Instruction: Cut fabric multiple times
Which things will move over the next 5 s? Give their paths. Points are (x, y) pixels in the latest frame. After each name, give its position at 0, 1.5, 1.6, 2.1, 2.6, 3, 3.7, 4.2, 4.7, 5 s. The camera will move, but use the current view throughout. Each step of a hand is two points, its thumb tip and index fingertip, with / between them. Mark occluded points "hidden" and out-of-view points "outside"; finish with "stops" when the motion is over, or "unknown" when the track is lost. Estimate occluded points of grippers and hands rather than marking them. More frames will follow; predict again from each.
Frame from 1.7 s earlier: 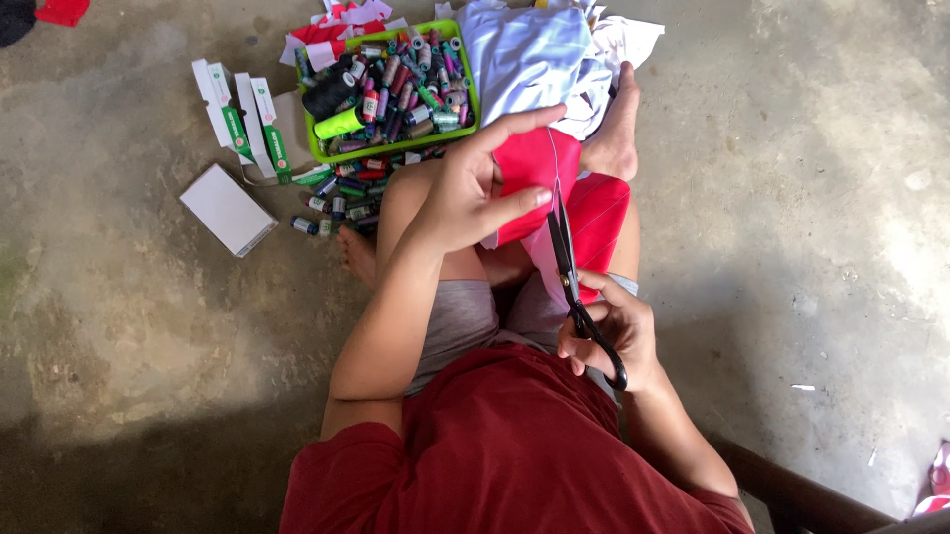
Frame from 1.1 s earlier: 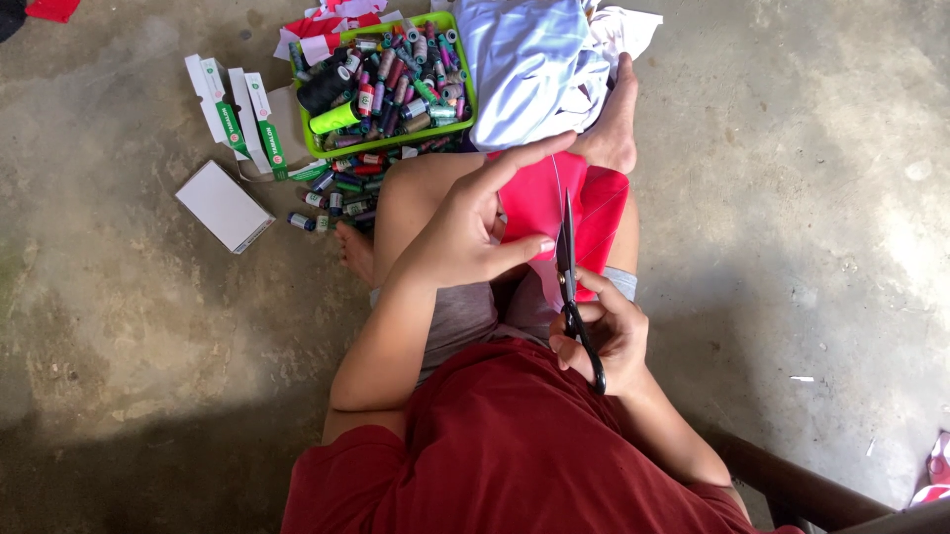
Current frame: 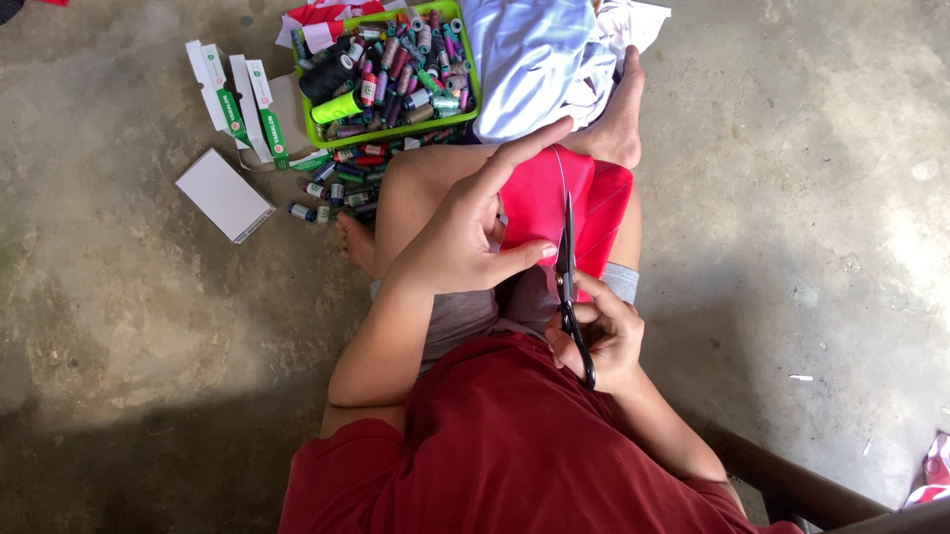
black scissors: (567, 288) (556, 284) (556, 283) (597, 222) (568, 245) (658, 226) (694, 228) (573, 289) (569, 288) (565, 285)
red and white stitched fabric piece: (543, 205) (534, 205) (535, 202) (543, 254) (511, 257) (526, 154) (546, 197) (529, 181) (523, 178) (529, 193)
left hand: (554, 245)/(561, 124) (538, 244)/(546, 132) (542, 242)/(547, 129) (548, 324)/(557, 315) (453, 223)/(464, 213) (537, 193)/(552, 145) (539, 184)/(545, 101) (539, 200)/(543, 93) (536, 198)/(528, 84) (542, 215)/(548, 108)
right hand: (549, 334)/(564, 272) (539, 323)/(560, 273) (536, 323)/(559, 271) (556, 247)/(593, 222) (547, 259)/(560, 216) (625, 268)/(665, 219) (633, 252)/(692, 220) (574, 352)/(569, 277) (571, 354)/(564, 278) (560, 349)/(559, 273)

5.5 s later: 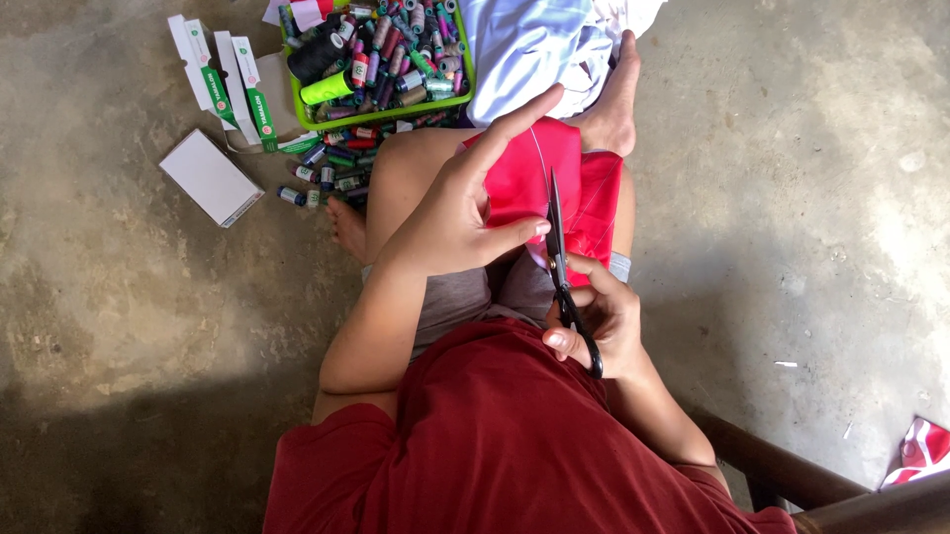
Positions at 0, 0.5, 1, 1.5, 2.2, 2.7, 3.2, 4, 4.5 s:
black scissors: (560, 270) (556, 269) (553, 269) (551, 270) (549, 272) (581, 215) (523, 246) (635, 235) (627, 235)
red and white stitched fabric piece: (534, 181) (533, 181) (530, 185) (529, 189) (523, 190) (494, 181) (494, 271) (561, 289) (546, 244)
left hand: (552, 215)/(550, 97) (550, 219)/(552, 103) (548, 226)/(549, 109) (546, 234)/(549, 115) (529, 239)/(542, 114) (551, 217)/(549, 211) (454, 237)/(461, 230) (559, 283)/(578, 261) (515, 255)/(524, 218)
right hand: (546, 337)/(554, 256) (542, 332)/(553, 257) (537, 330)/(552, 258) (534, 331)/(550, 258) (531, 332)/(549, 262) (531, 246)/(587, 200) (516, 279)/(515, 244) (613, 275)/(635, 222) (601, 273)/(628, 225)

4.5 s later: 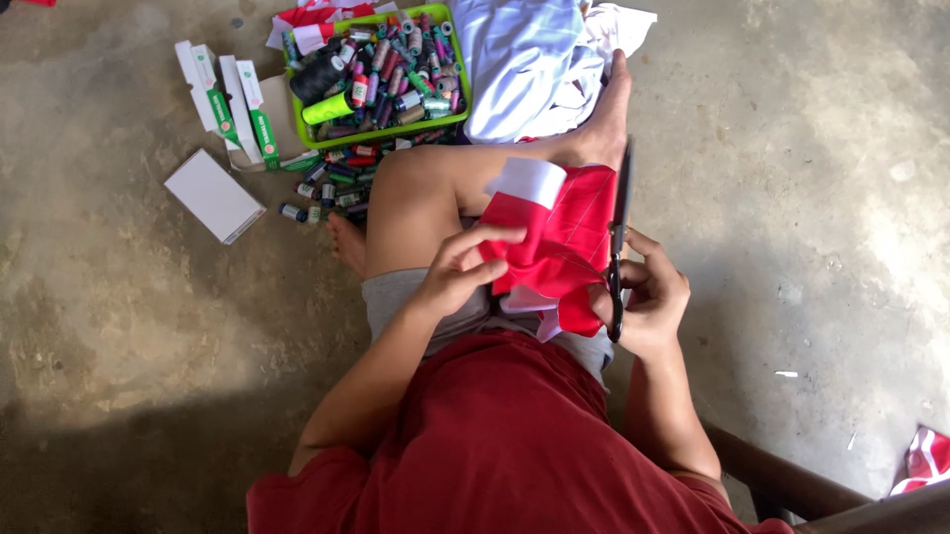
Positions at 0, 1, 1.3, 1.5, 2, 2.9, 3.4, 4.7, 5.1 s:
black scissors: (616, 245) (659, 223) (575, 281) (565, 283) (556, 283) (545, 279) (544, 278) (579, 244) (517, 240)
red and white stitched fabric piece: (537, 255) (534, 210) (534, 173) (530, 177) (517, 187) (520, 190) (520, 189) (481, 200) (506, 265)
left hand: (507, 266)/(516, 230) (529, 182)/(526, 117) (546, 179)/(538, 83) (535, 185)/(535, 92) (513, 204)/(517, 93) (527, 232)/(514, 108) (530, 232)/(511, 108) (420, 144)/(425, 117) (490, 235)/(507, 225)
right hand: (592, 283)/(617, 235) (600, 260)/(658, 211) (574, 347)/(570, 276) (565, 350)/(558, 278) (557, 344)/(547, 278) (531, 349)/(543, 271) (526, 340)/(542, 272) (560, 277)/(575, 220) (515, 283)/(512, 249)

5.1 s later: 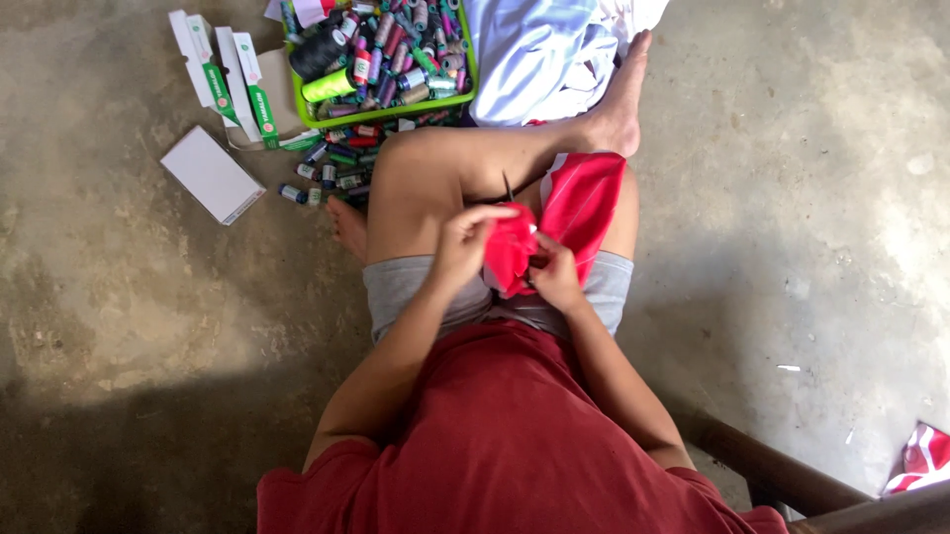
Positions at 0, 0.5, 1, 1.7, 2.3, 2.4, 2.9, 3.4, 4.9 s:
black scissors: (522, 223) (737, 153) (663, 228) (585, 247) (573, 261) (573, 263) (574, 271) stops
red and white stitched fabric piece: (511, 249) (576, 166) (569, 211) (553, 169) (551, 172) (552, 174) (556, 189) stops
left hand: (496, 218)/(514, 209) (502, 105)/(536, 89) (520, 130)/(553, 119) (534, 87)/(568, 54) (560, 193)/(569, 88) (563, 205)/(568, 92) (564, 231)/(568, 118) (563, 235)/(565, 123) (560, 237)/(567, 129)
right hand: (519, 267)/(518, 232) (681, 192)/(755, 135) (629, 273)/(671, 221) (577, 313)/(594, 235) (565, 328)/(577, 248) (564, 335)/(578, 251) (557, 348)/(576, 255) (550, 342)/(573, 258) (542, 329)/(571, 261)

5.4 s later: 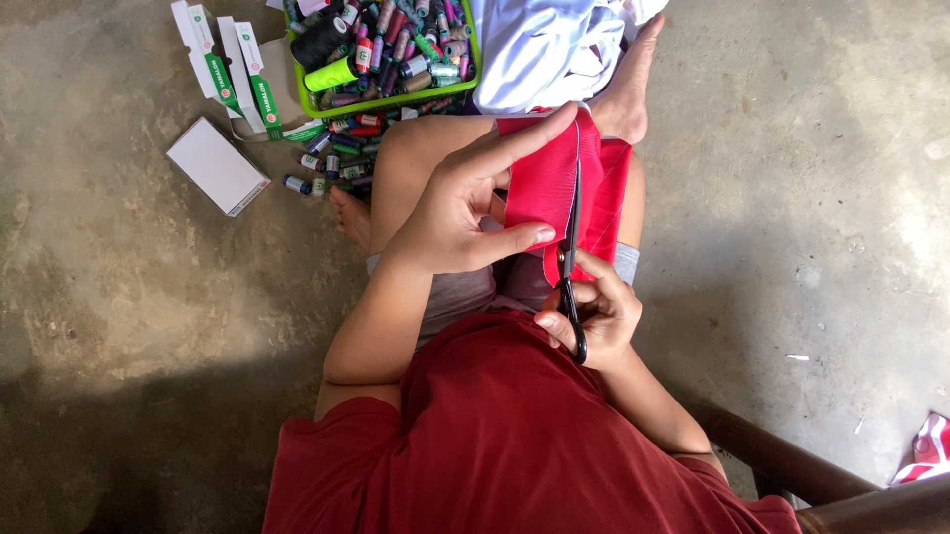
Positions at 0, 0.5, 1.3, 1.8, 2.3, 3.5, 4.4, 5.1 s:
black scissors: (567, 258) (578, 217) (651, 163) (664, 202) (628, 226) (569, 247) stops
red and white stitched fabric piece: (551, 181) (515, 163) (555, 200) (573, 221) (561, 169) (549, 173) stops
left hand: (558, 227)/(564, 115) (512, 141)/(500, 79) (495, 143)/(507, 126) (528, 181)/(545, 176) (544, 126)/(559, 86) (554, 175)/(549, 87) (557, 206)/(537, 108) (552, 210)/(539, 120)
right hand: (540, 317)/(570, 249) (532, 251)/(589, 201) (616, 187)/(654, 145) (634, 251)/(664, 204) (604, 281)/(621, 219) (548, 304)/(562, 235) (541, 311)/(562, 242) (540, 308)/(560, 244)

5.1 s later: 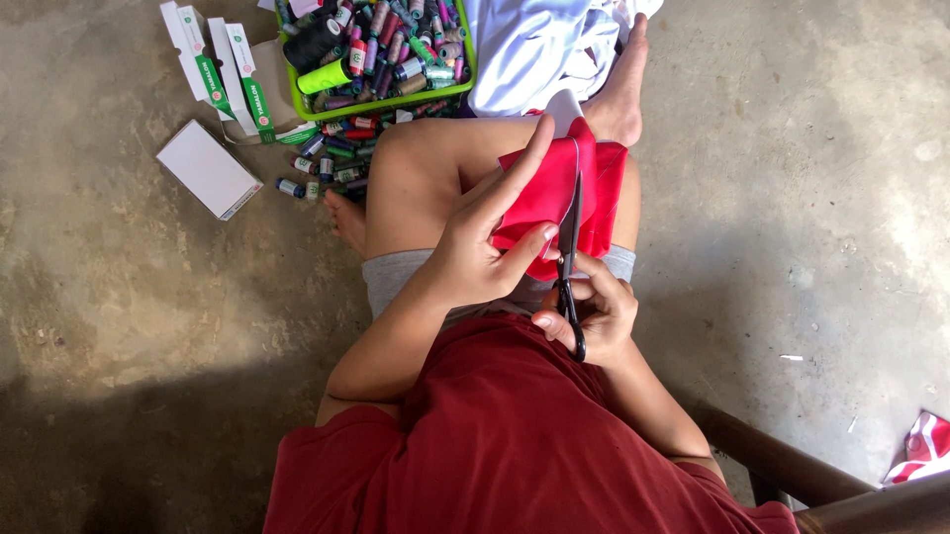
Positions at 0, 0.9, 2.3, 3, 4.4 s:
black scissors: (567, 258) (576, 223) (616, 211) (566, 267) (542, 274)
red and white stitched fabric piece: (548, 187) (501, 163) (548, 224) (529, 177) (514, 199)
left hand: (552, 219)/(540, 129) (502, 154)/(450, 68) (515, 254)/(528, 233) (540, 162)/(548, 90) (533, 227)/(538, 125)
right hand: (539, 315)/(559, 251) (537, 258)/(584, 212) (601, 258)/(617, 214) (563, 337)/(561, 265) (523, 340)/(542, 266)

